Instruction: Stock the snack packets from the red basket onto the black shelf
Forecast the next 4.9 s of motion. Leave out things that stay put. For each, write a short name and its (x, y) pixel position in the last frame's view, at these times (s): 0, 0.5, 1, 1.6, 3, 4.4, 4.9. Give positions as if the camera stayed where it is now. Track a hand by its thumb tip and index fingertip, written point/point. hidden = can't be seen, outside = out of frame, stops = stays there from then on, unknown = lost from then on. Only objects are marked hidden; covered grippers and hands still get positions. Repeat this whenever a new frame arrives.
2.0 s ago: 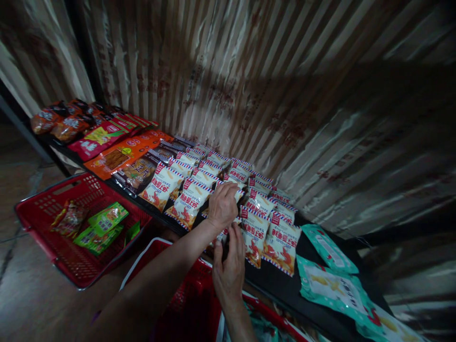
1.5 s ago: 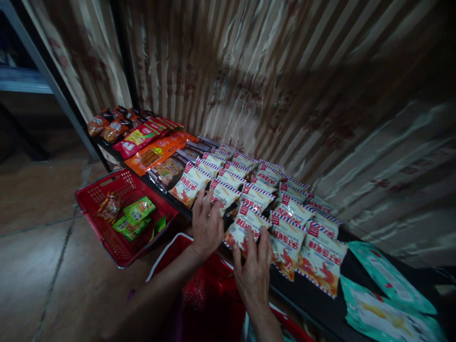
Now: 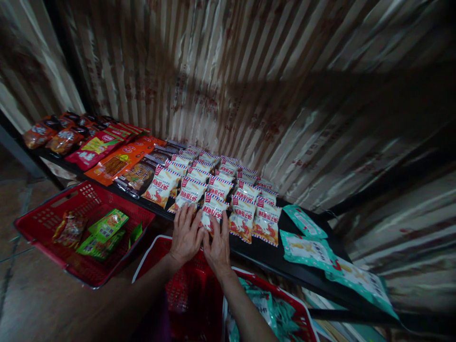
left hand: (202, 228)/(202, 212) (204, 231)/(204, 215) (204, 237)/(202, 219) (218, 234)/(224, 218) (226, 218)/(222, 199) stops
right hand: (206, 230)/(211, 216) (210, 232)/(215, 216) (214, 239)/(223, 222) (242, 213)/(241, 199) (223, 165)/(224, 163) (229, 153)/(230, 154) (233, 154)/(232, 161)

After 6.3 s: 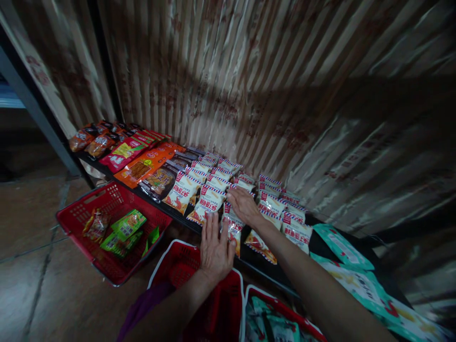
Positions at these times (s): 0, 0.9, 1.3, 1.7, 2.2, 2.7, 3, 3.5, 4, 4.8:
white shrimp snack packet: (230, 234) (230, 234) (230, 234) (230, 234) (230, 234) (230, 234) (230, 234) (230, 234) (231, 226) (232, 217)
left hand: (229, 242)/(228, 220) (209, 227)/(208, 209) (209, 226)/(208, 209) (209, 227)/(207, 210) (219, 235)/(215, 215) (216, 233)/(212, 213) unknown
right hand: (228, 196)/(224, 193) (221, 185)/(219, 185) (221, 185)/(219, 184) (223, 184)/(223, 180) (231, 193)/(230, 188) (227, 201)/(226, 195) (224, 190)/(223, 185) (235, 202)/(238, 191) (228, 235)/(244, 224) (231, 228)/(243, 216)

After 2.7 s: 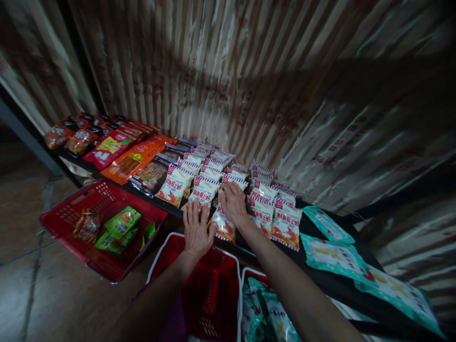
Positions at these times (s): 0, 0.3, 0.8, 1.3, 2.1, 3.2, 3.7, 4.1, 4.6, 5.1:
white shrimp snack packet: (224, 223) (224, 223) (224, 223) (227, 215) (229, 205) (228, 203) (226, 209) stops
right hand: (222, 190)/(221, 184) (219, 180)/(217, 175) (231, 190)/(233, 180) (225, 224)/(240, 211) (227, 216)/(238, 204) (226, 216)/(238, 204) (262, 231)/(275, 219) (266, 233)/(269, 220) (274, 235)/(276, 221) (309, 214)/(313, 210)

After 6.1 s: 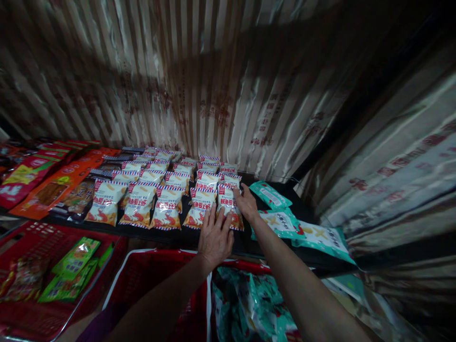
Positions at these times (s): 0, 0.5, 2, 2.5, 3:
right hand: (235, 187)/(241, 184) (235, 189)/(236, 184) (237, 173)/(235, 173) (237, 173)/(234, 173) unknown

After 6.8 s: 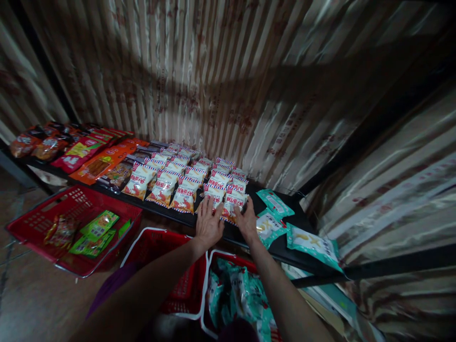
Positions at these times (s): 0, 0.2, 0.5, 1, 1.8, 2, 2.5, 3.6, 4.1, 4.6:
left hand: (221, 221)/(224, 204) (221, 219)/(222, 202) (218, 217)/(220, 203) (220, 219)/(220, 201) (219, 218)/(216, 199) (219, 218)/(215, 199) (218, 219)/(216, 199) (217, 221)/(220, 203) (222, 223)/(226, 209) (237, 229)/(239, 211)

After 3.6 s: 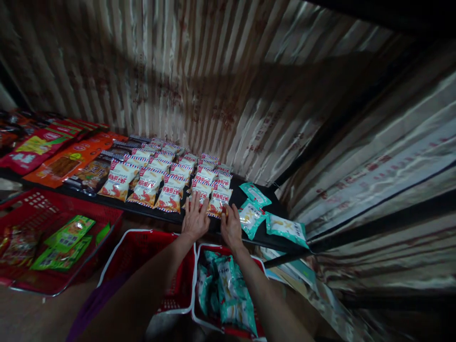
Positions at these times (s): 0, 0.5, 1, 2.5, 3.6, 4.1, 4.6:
left hand: (206, 216)/(208, 198) (210, 217)/(214, 204) (224, 222)/(226, 204) (201, 211)/(201, 198) (228, 235)/(235, 224) (243, 231)/(241, 217) (241, 204)/(239, 197)
right hand: (224, 213)/(224, 205) (226, 204)/(230, 193) (230, 204)/(233, 193) (207, 203)/(206, 194) (260, 238)/(259, 229) (252, 241)/(255, 231) (261, 244)/(262, 233)

